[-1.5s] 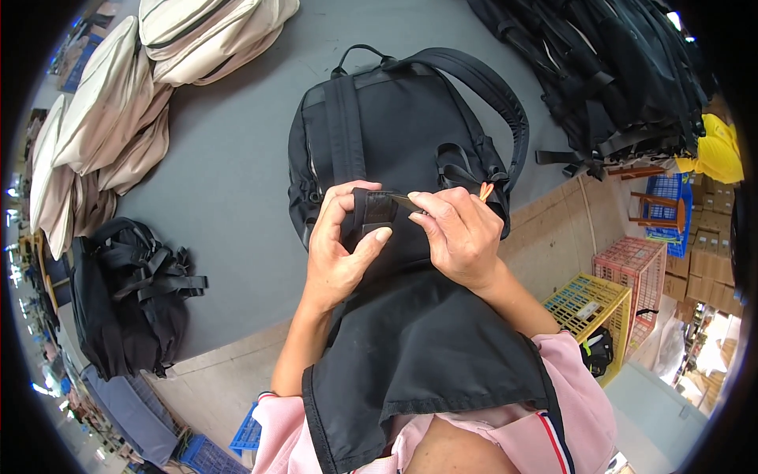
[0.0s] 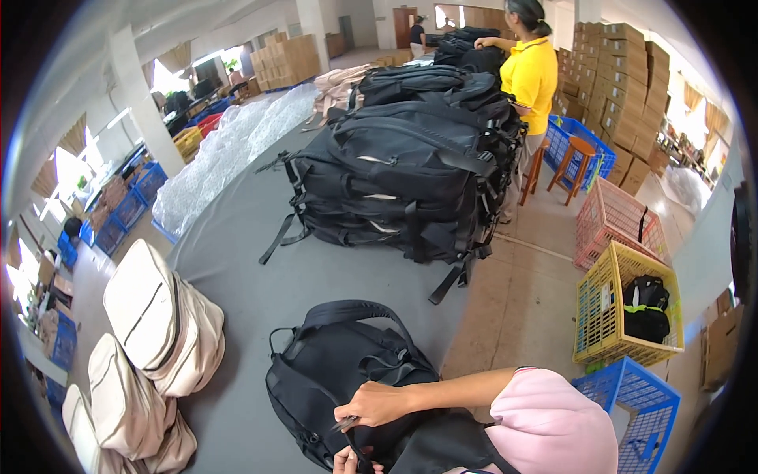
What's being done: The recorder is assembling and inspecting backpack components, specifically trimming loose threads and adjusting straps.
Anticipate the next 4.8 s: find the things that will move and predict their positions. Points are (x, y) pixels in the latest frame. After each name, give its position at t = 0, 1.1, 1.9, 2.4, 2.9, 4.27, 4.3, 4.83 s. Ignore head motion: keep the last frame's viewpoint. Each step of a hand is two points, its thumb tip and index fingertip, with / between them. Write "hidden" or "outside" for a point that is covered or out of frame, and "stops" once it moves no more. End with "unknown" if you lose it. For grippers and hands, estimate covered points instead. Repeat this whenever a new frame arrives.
black backpack: (349, 385) (351, 369) (324, 390) (318, 398) hidden (336, 400) (335, 399) (315, 407)
thread snips with orange cord: (347, 423) (341, 389) (342, 389) (337, 408) (340, 406) (357, 401) (357, 402) (348, 422)
left hand: (347, 451)/(359, 446) (335, 421)/(325, 409) (335, 420)/(329, 405) (336, 426)/(330, 413) unknown
right hand: (346, 430)/(349, 419) (331, 402)/(331, 398) (340, 399)/(335, 382) (349, 409)/(334, 400) (349, 406)/(336, 399) (353, 405)/(347, 401) (353, 405)/(346, 402) (351, 427)/(338, 416)

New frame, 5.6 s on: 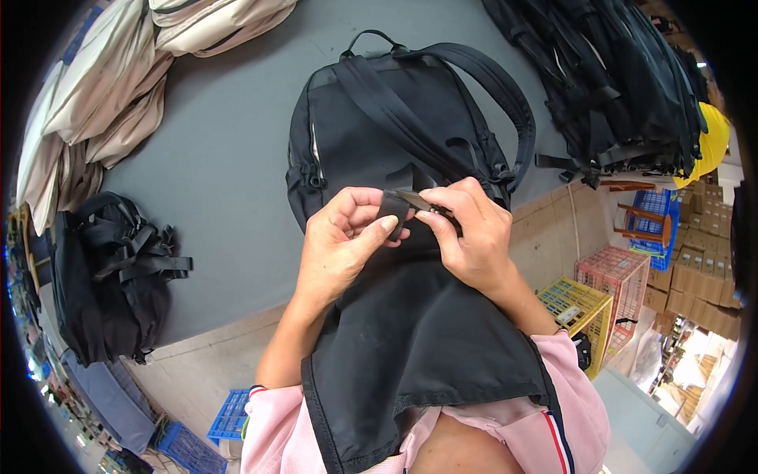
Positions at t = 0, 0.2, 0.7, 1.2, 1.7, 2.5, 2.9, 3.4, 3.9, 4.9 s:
black backpack: (394, 148) (395, 142) (395, 150) (391, 149) (391, 152) (412, 153) (436, 159) (435, 158) (431, 155) (404, 149)
thread snips with orange cord: (426, 205) (426, 196) (418, 161) (410, 206) (424, 243) (453, 253) (497, 247) (462, 252) (455, 262) (438, 239)
left hand: (393, 216)/(389, 198) (385, 208)/(381, 181) (377, 176)/(378, 187) (377, 174)/(376, 177) (335, 211)/(332, 192) (395, 206)/(372, 195) (429, 212)/(410, 211) (432, 214)/(411, 211) (421, 202)/(407, 206) (269, 173)/(277, 169)
right hand: (421, 214)/(428, 198) (421, 208)/(425, 189) (394, 171)/(403, 183) (411, 215)/(421, 198) (434, 241)/(417, 223) (441, 229)/(438, 215) (479, 239)/(479, 223) (456, 253)/(459, 244) (450, 264)/(452, 237) (436, 229)/(427, 190)

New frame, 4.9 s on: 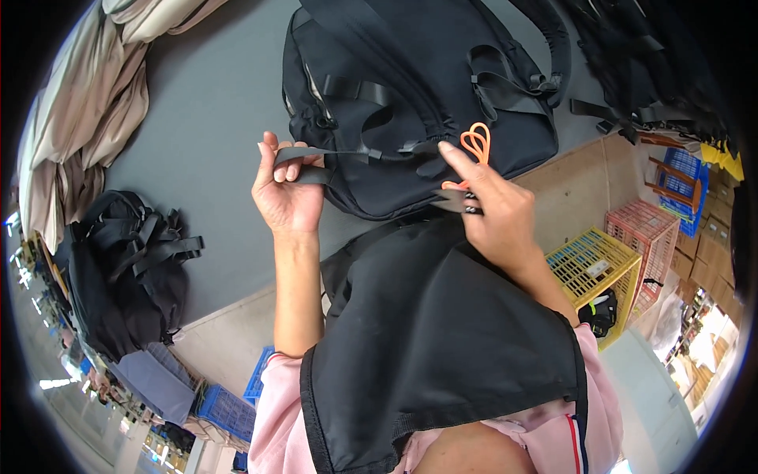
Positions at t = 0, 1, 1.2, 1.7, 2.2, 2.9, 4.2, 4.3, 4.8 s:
black backpack: (415, 95) (421, 103) (425, 94) (427, 92) (427, 101) (404, 119) (392, 112) (397, 108) (376, 120)
thread snips with orange cord: (462, 203) (545, 167) (533, 162) (530, 174) (523, 180) (515, 186) (497, 173) (512, 167) (506, 123)
left hand: (258, 142)/(266, 137) (285, 112)/(288, 100) (483, 164)/(486, 156) (503, 139)/(523, 106) (527, 149)/(515, 132) (515, 135)/(497, 139) (424, 118)/(440, 127) (427, 123)/(441, 134) (426, 139)/(436, 143)
right hand: (460, 189)/(446, 145) (533, 154)/(539, 143) (520, 154)/(532, 138) (499, 169)/(514, 150) (497, 172)/(506, 167) (513, 196)/(522, 182) (497, 179)/(500, 166) (507, 172)/(512, 159) (497, 117)/(488, 117)

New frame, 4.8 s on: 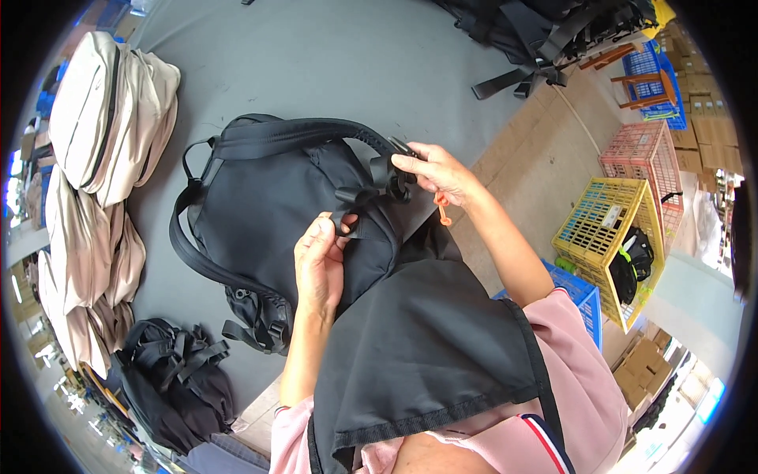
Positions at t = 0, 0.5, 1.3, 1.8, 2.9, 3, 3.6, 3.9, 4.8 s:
black backpack: (290, 219) (271, 228) (261, 238) (261, 238) (254, 238) (260, 240) (271, 236) (263, 244) (256, 247)
thread snips with orange cord: (411, 154) (409, 160) (374, 208) (368, 208) (388, 201) (395, 216) (424, 181) (418, 189) (385, 209)
left hand: (325, 220)/(339, 217) (366, 244)/(297, 199) (361, 213)/(331, 202) (351, 232)/(324, 213) (356, 219)/(342, 192) (365, 192)/(356, 164) (383, 194)/(370, 173) (381, 213)/(336, 173) (370, 241)/(332, 174)
right hand: (396, 156)/(395, 156) (372, 190)/(377, 162) (364, 216)/(371, 194) (368, 217)/(363, 193) (371, 224)/(370, 183) (361, 238)/(365, 169) (404, 192)/(386, 167) (398, 201)/(381, 209) (394, 215)/(377, 197)

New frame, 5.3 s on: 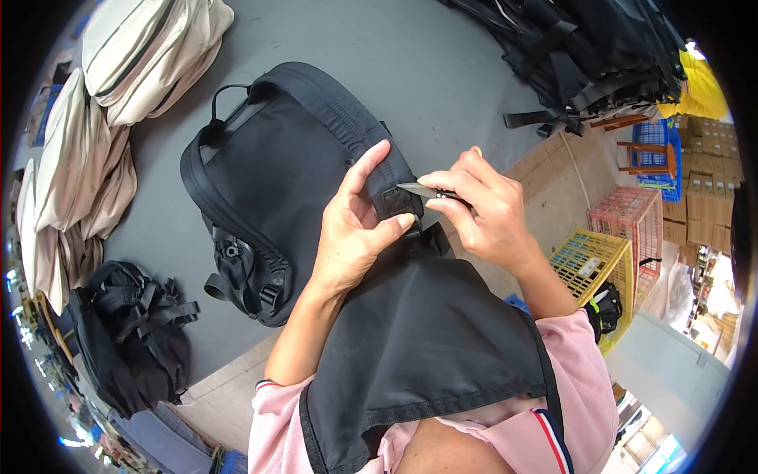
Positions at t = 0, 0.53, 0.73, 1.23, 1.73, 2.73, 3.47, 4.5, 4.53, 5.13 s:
thread snips with orange cord: (431, 192) (423, 193) (432, 183) (453, 194) (458, 155) (444, 163) (421, 183) (434, 191) stops
left hand: (411, 218)/(389, 148) (410, 223)/(387, 150) (409, 223)/(386, 150) (399, 179)/(381, 126) (429, 204)/(403, 119) (372, 161)/(376, 153) (362, 161)/(364, 168) (390, 178)/(381, 156) (390, 178)/(381, 157) (386, 170)/(377, 151)
right hand: (438, 201)/(431, 180) (434, 199)/(430, 184) (427, 195)/(424, 177) (423, 196)/(437, 182) (441, 163)/(439, 173) (428, 156)/(434, 157) (405, 184)/(410, 174) (431, 196)/(437, 174) stops

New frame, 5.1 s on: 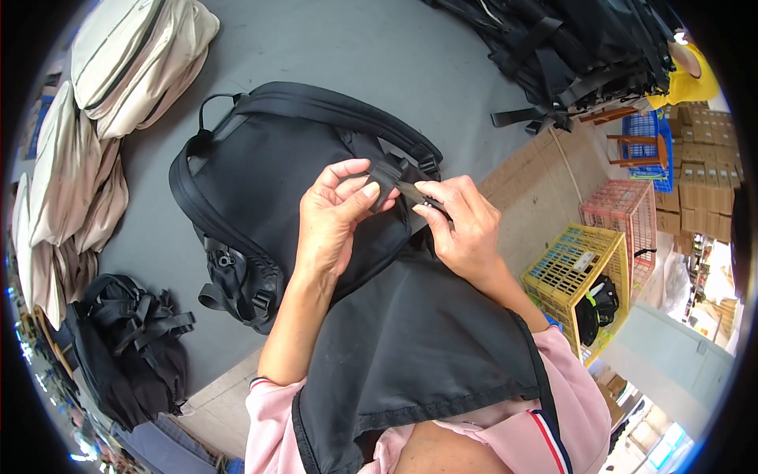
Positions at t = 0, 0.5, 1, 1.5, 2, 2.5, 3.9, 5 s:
black backpack: (290, 201) (284, 205) (282, 192) (286, 197) (293, 207) (293, 211) (288, 218) (301, 199)
thread snips with orange cord: (424, 199) (409, 204) (428, 196) (420, 176) (422, 168) (435, 186) (466, 125) (340, 105)
left hand: (375, 184)/(366, 164) (374, 195)/(365, 176) (374, 193)/(374, 178) (384, 204)/(394, 177) (403, 180)/(403, 187) (390, 182)/(399, 183) (193, 193)/(158, 178) (187, 209)/(185, 206)
right hand: (420, 206)/(425, 187) (412, 217)/(417, 199) (421, 205)/(425, 186) (406, 179)/(416, 170) (412, 167)/(414, 149) (424, 194)/(435, 175) (453, 114)/(445, 107) (315, 127)/(329, 112)

